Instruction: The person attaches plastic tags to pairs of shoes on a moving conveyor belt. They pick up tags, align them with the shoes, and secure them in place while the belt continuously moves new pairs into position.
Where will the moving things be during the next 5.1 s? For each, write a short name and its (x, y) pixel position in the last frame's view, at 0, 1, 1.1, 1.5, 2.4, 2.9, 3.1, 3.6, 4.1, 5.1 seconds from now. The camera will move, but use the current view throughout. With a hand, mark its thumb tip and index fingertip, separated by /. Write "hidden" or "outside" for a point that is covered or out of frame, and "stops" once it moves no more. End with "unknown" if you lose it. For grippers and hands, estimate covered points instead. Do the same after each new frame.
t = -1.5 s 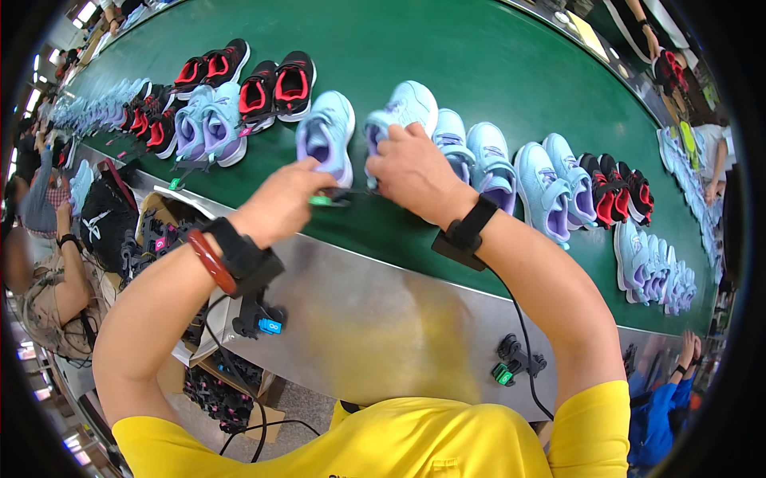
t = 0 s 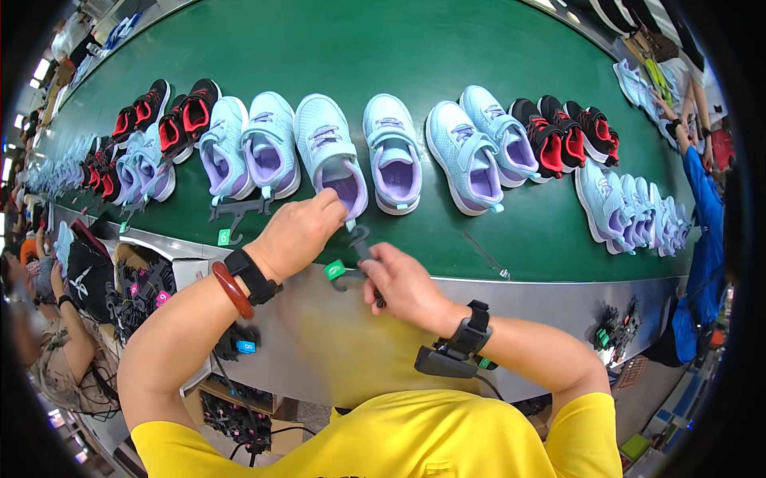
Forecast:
light blue sneaker: (463, 158) (463, 158) (463, 158) (463, 158) (463, 158) (461, 155) (452, 159) (442, 162) (447, 161) (448, 160)
black hanger with green tag: (357, 263) (348, 262) (355, 247) (363, 224) (365, 235) stops
black hanger with green tag: hidden hidden hidden (524, 337) (524, 337) (526, 334) (533, 332) (471, 251) (465, 255) (475, 207)
left hand: (337, 224)/(334, 217) (331, 213)/(335, 205) (330, 214)/(353, 194) (322, 230)/(350, 209) (300, 236)/(338, 204) (454, 207)/(464, 190) (452, 221)/(458, 213) (454, 224)/(460, 217) (453, 221)/(458, 213) (445, 223)/(459, 206)
right hand: (361, 262)/(362, 267) (354, 258)/(362, 264) (361, 242)/(367, 252) (409, 204)/(404, 188) (423, 224)/(419, 204) (544, 344)/(549, 323) (552, 334)/(557, 323) (494, 258)/(484, 260) (487, 257)/(474, 263) (506, 205)/(511, 189)

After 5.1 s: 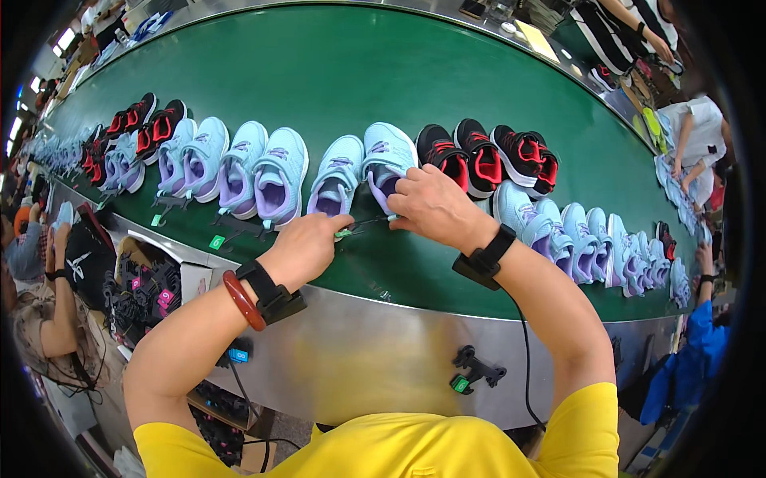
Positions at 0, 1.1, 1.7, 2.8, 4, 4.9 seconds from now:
black hanger with green tag: (363, 225) (359, 240) (359, 240) (359, 240) (359, 240) hidden
bunch of black hangers with pink tags: hidden hidden (162, 280) (477, 421) (533, 388) (550, 416)
left hand: (328, 236)/(348, 223) (219, 267)/(229, 252) (158, 287)/(146, 261) (424, 413)/(425, 338) (489, 375)/(486, 361) (497, 439)/(504, 402)
right hand: (397, 226)/(401, 209) (451, 254)/(443, 234) (466, 298)/(458, 285) (464, 402)/(449, 377) (499, 378)/(520, 361) (556, 376)/(560, 365)

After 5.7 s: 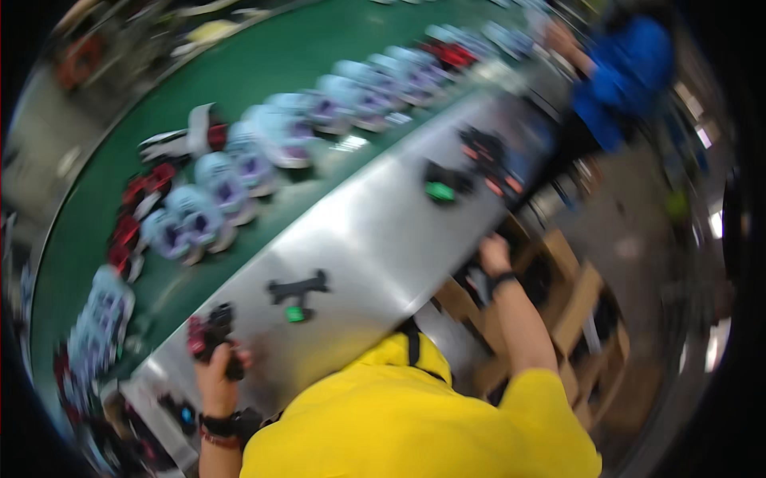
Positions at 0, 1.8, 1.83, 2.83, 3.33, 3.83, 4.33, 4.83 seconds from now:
black and red sneaker: (120, 234) (120, 234) (120, 234) (120, 235) (122, 243) (117, 254) stops
black and red sneaker: (126, 203) (126, 203) (126, 203) (126, 203) (126, 203) (126, 203) (112, 201) (101, 206)
bunch of black hangers with pink tags: (213, 337) (358, 297) stops
black hanger with pink tag: hidden (125, 295) (125, 294) (121, 273) (114, 273) hidden hidden hidden
black hanger with pink tag: hidden hidden hidden hidden hidden hidden (199, 250) (144, 231)
left hand: (214, 353)/(215, 343) (129, 286)/(128, 283) (127, 285)/(127, 282) (132, 296)/(135, 281) (124, 301)/(124, 282) (114, 234)/(113, 217) (133, 224)/(131, 217) (129, 233)/(126, 220)
right hand: (467, 234)/(461, 231) (142, 289)/(149, 290) (142, 290)/(150, 289) (140, 256)/(132, 247) (140, 263)/(134, 256) (269, 295)/(272, 273) (206, 249)/(219, 243) (144, 226)/(150, 229)

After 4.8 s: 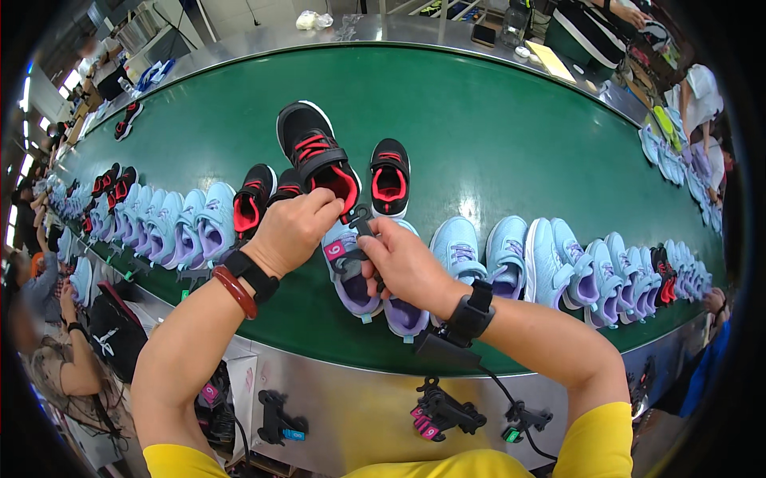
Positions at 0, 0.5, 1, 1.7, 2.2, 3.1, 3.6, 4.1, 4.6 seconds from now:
black and red sneaker: (318, 158) (338, 184) (337, 189) (358, 170) (344, 204) stops
black and red sneaker: (389, 178) (389, 178) (409, 160) (410, 167) (387, 186) stops
light blue sneaker: (351, 275) (351, 275) (351, 275) (351, 275) (350, 255) (338, 255) (339, 257) (339, 269) (325, 272)
light blue sneaker: (405, 299) (405, 299) (405, 299) (405, 299) (405, 299) (405, 299) (405, 299) (395, 279) (382, 257)
black hanger with pink tag: (356, 243) (349, 229) (368, 198) (367, 206) (359, 202) (344, 193) stops
black hanger with green tag: hidden hidden hidden hidden (546, 405) (362, 326) (353, 338) (351, 309) (344, 307)
left hand: (328, 217)/(337, 202) (329, 224)/(357, 194) (337, 211)/(350, 200) (321, 206)/(354, 188) (340, 316)/(354, 292) (333, 299)/(340, 284) (333, 297)/(340, 282) (330, 315)/(359, 294) (316, 319)/(329, 306)
right hand: (360, 240)/(362, 244) (362, 192)/(364, 199) (402, 202)/(406, 182) (408, 204)/(398, 182) (556, 418)/(557, 395) (358, 328)/(355, 335) (348, 335)/(348, 343) (383, 303)/(379, 309) (380, 319)/(385, 306)

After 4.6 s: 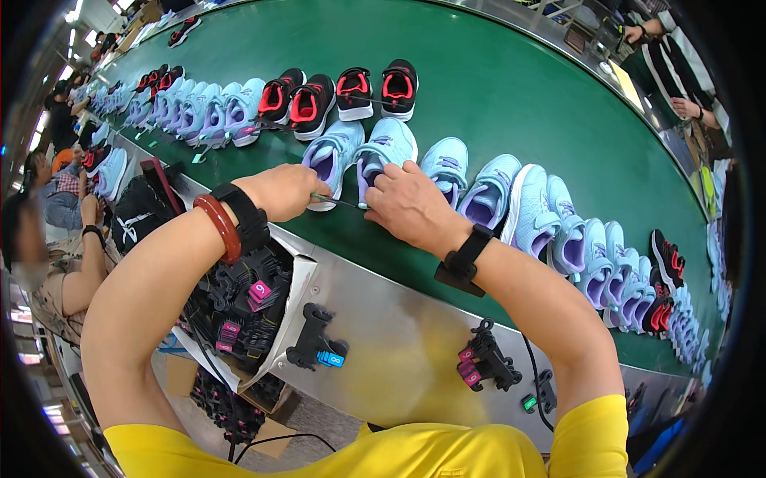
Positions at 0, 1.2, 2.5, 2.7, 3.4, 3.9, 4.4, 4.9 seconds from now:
light blue sneaker: (332, 159) (357, 165) (346, 155) stops
light blue sneaker: (385, 158) (407, 180) (394, 160) stops
light blue sneaker: (444, 171) (444, 171) (415, 178) (411, 180) (430, 175) (409, 191) (412, 195) (416, 192)
light blue sneaker: (490, 195) (490, 195) (490, 195) (490, 195) (490, 195) (471, 173) (464, 176) (453, 169)
black hanger with green tag: (340, 201) (348, 232) hidden hidden hidden hidden hidden hidden
black hanger with green tag: hidden hidden (435, 245) (425, 254) (422, 242) (399, 215) (411, 222) (413, 226)
left hand: (311, 202)/(327, 196) (291, 214)/(334, 204) (396, 226)/(403, 215) (395, 227)/(400, 215) (394, 225)/(417, 214) (356, 226)/(381, 223) (367, 236)/(383, 235) (382, 237)/(399, 235)
right hand: (369, 216)/(377, 206) (426, 219)/(418, 196) (438, 253)/(434, 246) (428, 259)/(423, 253) (436, 227)/(421, 234) (453, 232)/(459, 221) (448, 238)/(460, 220) (443, 236)/(452, 223)

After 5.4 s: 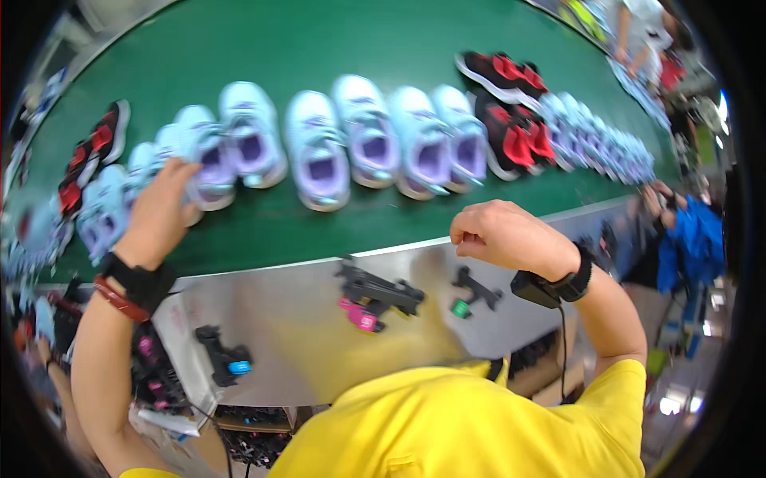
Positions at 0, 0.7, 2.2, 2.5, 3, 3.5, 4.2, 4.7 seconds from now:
light blue sneaker: (206, 155) (188, 157) (195, 170) (191, 177) (172, 170) (174, 160) stops
light blue sneaker: (251, 134) (251, 134) (229, 127) (224, 132) (216, 144) stops
light blue sneaker: (317, 149) (317, 149) (317, 149) (317, 149) (317, 149) (280, 153) (274, 148) (276, 146)
black hanger with green tag: (474, 293) (416, 260) (212, 197) (210, 205) (186, 227) stops
black hanger with green tag: hidden (499, 286) (499, 286) (499, 286) (499, 286) (507, 283) (321, 222) (299, 243)
left hand: (178, 206)/(189, 174) (194, 205)/(192, 189) (192, 219)/(203, 202) (192, 223)/(203, 207) (151, 243)/(184, 208) (261, 208)/(270, 195) (280, 208)/(280, 192) (269, 208)/(280, 189)
right hand: (457, 256)/(460, 245) (423, 260)/(423, 249) (246, 185)/(246, 165) (243, 196)/(247, 175) (381, 193)/(379, 188) (519, 288)/(522, 273) (323, 223)/(328, 239) (308, 236)/(314, 249)

